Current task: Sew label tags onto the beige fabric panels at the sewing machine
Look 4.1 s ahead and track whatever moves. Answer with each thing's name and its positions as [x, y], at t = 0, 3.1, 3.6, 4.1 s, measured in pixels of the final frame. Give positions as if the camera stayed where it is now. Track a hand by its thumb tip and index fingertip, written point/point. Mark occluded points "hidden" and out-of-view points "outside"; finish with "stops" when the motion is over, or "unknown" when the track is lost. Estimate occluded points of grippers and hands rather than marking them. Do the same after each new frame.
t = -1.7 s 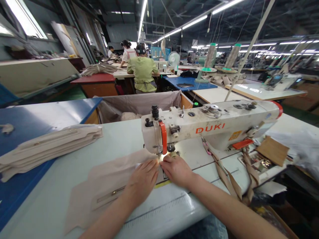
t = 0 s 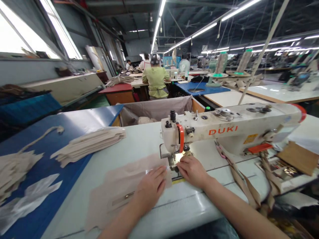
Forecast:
beige zippered fabric panel: hidden hidden outside [128, 189]

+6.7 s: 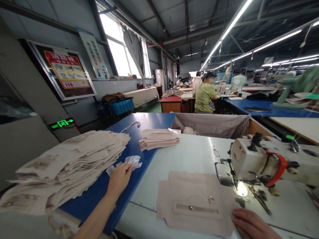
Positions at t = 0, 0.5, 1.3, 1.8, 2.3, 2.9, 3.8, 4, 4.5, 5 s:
beige zippered fabric panel: hidden hidden [195, 199] [197, 190] [197, 190] [195, 190] [193, 192] [194, 190] [193, 188] [193, 187]
white label tag: hidden [130, 166] [139, 158] [238, 219] [224, 212] [228, 205] [222, 192] [224, 190] stops
left hand: [133, 165]/[134, 170] [133, 166]/[132, 170] [146, 155]/[144, 158] [233, 214]/[236, 220] [230, 215]/[229, 215] [228, 207]/[230, 210] [220, 193]/[222, 196] [221, 189]/[223, 191] [222, 190]/[227, 194] [224, 189]/[228, 192]

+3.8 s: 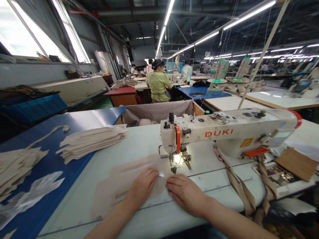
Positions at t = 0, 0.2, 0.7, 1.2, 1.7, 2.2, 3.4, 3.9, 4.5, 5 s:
beige zippered fabric panel: [127, 188] [129, 186] [130, 183] [129, 183] [129, 184] [129, 184] [133, 181] [135, 175] stops
white label tag: [159, 174] [160, 171] [165, 169] [164, 169] [163, 169] [163, 169] [153, 168] [156, 163] stops
left hand: [157, 176]/[160, 177] [157, 172]/[160, 172] [162, 171]/[167, 172] [163, 170]/[168, 171] [163, 171]/[168, 171] [162, 172]/[169, 170] [169, 177]/[170, 167] [171, 171]/[173, 163] stops
right hand: [170, 193]/[164, 188] [170, 190]/[165, 185] [171, 189]/[166, 185] [171, 189]/[165, 185] [171, 189]/[165, 184] [171, 189]/[165, 185] [173, 171]/[173, 173] [174, 166]/[173, 167] stops

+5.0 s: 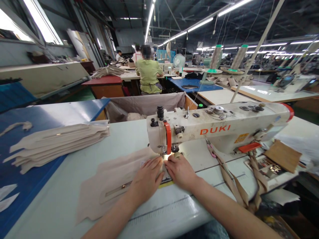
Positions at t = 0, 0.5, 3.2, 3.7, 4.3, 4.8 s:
beige zippered fabric panel: hidden hidden hidden hidden [101, 216] [103, 207]

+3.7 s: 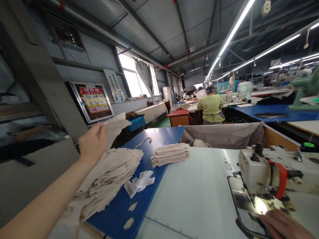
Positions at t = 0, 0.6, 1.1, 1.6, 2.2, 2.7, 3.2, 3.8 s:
beige zippered fabric panel: [109, 133] [199, 218] [201, 211] [208, 213] [209, 216] [209, 216] [208, 216] [207, 213]
left hand: [104, 126]/[104, 124] outside [225, 223]/[224, 204] [186, 199]/[187, 187] [152, 182]/[155, 181] [148, 176]/[148, 178] [146, 178]/[147, 181] [187, 188]/[188, 184]

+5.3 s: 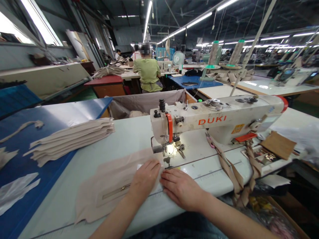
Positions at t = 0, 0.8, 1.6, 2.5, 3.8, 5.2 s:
beige zippered fabric panel: [118, 185] [118, 184] [118, 187] [125, 175] [126, 169] [87, 197]
white label tag: [141, 167] [142, 166] [143, 167] [145, 159] [147, 154] hidden
left hand: [155, 169]/[161, 168] [156, 168]/[161, 166] [158, 171]/[163, 164] [161, 163]/[165, 156] [163, 159]/[167, 152] [84, 213]/[102, 196]
right hand: [163, 191]/[158, 183] [163, 191]/[158, 183] [166, 172]/[163, 169] [167, 159]/[166, 160] [167, 156]/[168, 159] [169, 162]/[166, 165]

